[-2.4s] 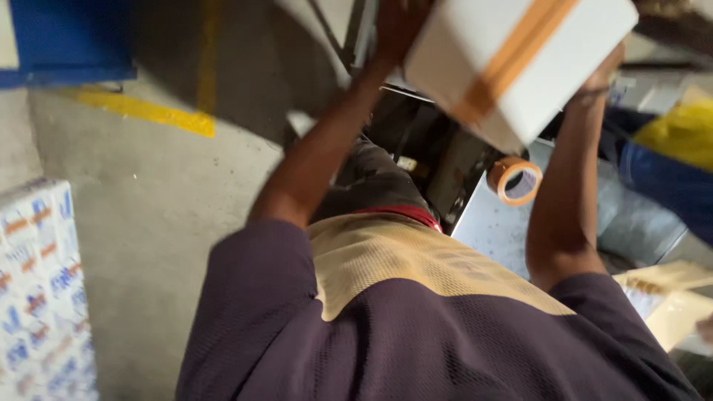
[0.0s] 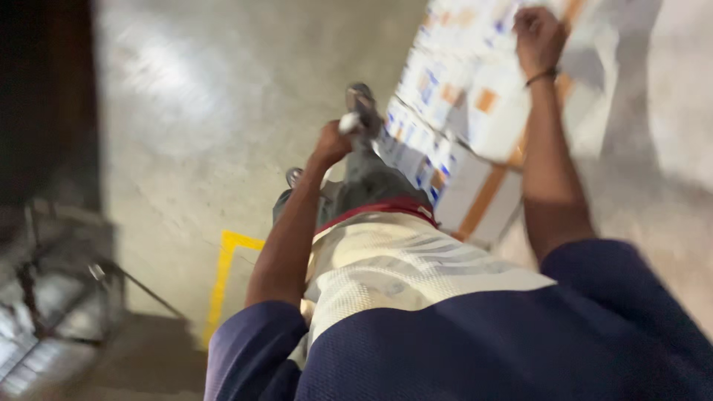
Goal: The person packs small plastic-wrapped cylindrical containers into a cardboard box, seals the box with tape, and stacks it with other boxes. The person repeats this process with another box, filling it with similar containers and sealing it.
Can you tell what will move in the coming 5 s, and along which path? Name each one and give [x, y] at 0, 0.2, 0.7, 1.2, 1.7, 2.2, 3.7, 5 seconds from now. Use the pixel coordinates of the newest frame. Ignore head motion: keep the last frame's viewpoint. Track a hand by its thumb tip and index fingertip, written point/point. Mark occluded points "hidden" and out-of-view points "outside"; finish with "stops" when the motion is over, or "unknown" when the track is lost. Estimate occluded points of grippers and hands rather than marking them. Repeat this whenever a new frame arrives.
bundle of plastic sleeves: [350, 123] [221, 199] [248, 285] [169, 286] [59, 327] outside outside outside
left hand: [367, 126]/[368, 119] [231, 189]/[238, 183] [248, 274]/[256, 277] [153, 277]/[165, 275] [39, 324]/[45, 319] outside outside outside
right hand: outside [303, 96]/[295, 95] [203, 133]/[209, 132] [50, 179]/[58, 172] outside outside outside outside

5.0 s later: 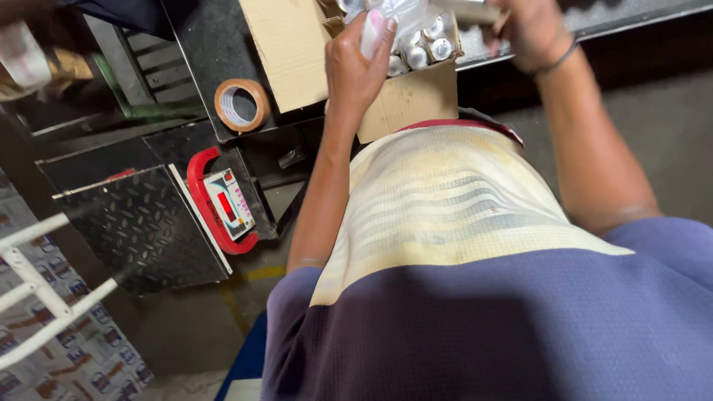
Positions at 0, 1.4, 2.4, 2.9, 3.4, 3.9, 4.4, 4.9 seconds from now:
bundle of plastic sleeves: [372, 33] [376, 85] [373, 80] [371, 60] [366, 43] [332, 111] [341, 120] [362, 58]
small steel cylindrical container: hidden hidden hidden hidden [476, 16] [373, 75] [349, 74] [349, 77]
left hand: [392, 23]/[381, 30] [399, 73]/[356, 44] [355, 54]/[352, 42] [391, 43]/[387, 47] [384, 30]/[378, 44] [314, 72]/[324, 78] [338, 98]/[346, 89] [387, 42]/[385, 41]

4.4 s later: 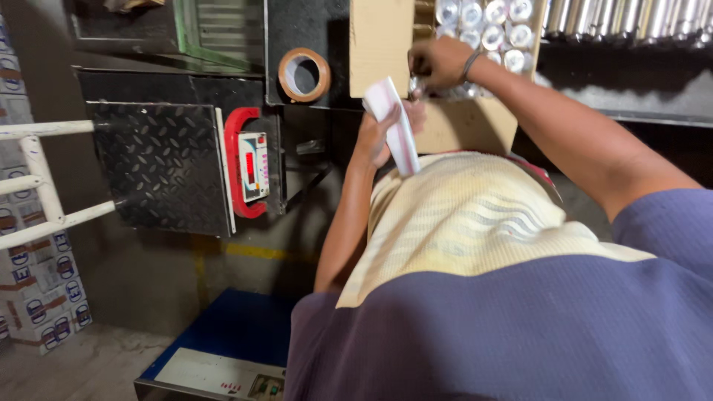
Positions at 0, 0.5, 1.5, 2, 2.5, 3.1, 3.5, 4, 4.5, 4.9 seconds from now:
bundle of plastic sleeves: [392, 123] [433, 72] [484, 64] [400, 113] [395, 128] [458, 94] [425, 69] [485, 93] [390, 127] [398, 112]
small steel cylindrical container: hidden hidden [584, 51] [450, 101] [438, 87] [421, 67] stops
small steel cylindrical container: hidden hidden hidden hidden hidden hidden hidden [497, 66] [469, 57] [448, 51]
left hand: [398, 101]/[406, 96] [463, 66]/[459, 65] [499, 67]/[483, 73] [407, 81]/[414, 84] [401, 106]/[409, 99] [478, 87]/[475, 78] [445, 66]/[437, 74] [486, 84]/[489, 75] [386, 87]/[389, 101] [403, 84]/[407, 78]
right hand: [413, 87]/[411, 61] [485, 81]/[497, 60] [612, 53]/[586, 63] [457, 82]/[442, 86] unknown

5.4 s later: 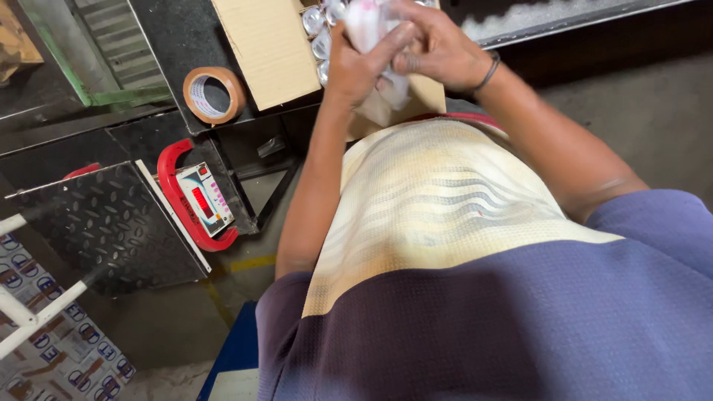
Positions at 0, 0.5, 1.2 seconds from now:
bundle of plastic sleeves: [368, 45] [346, 34] [355, 100]
left hand: [391, 37]/[380, 32] [364, 24]/[363, 34] [349, 48]/[347, 48]
right hand: [399, 48]/[395, 13] outside [372, 50]/[369, 61]

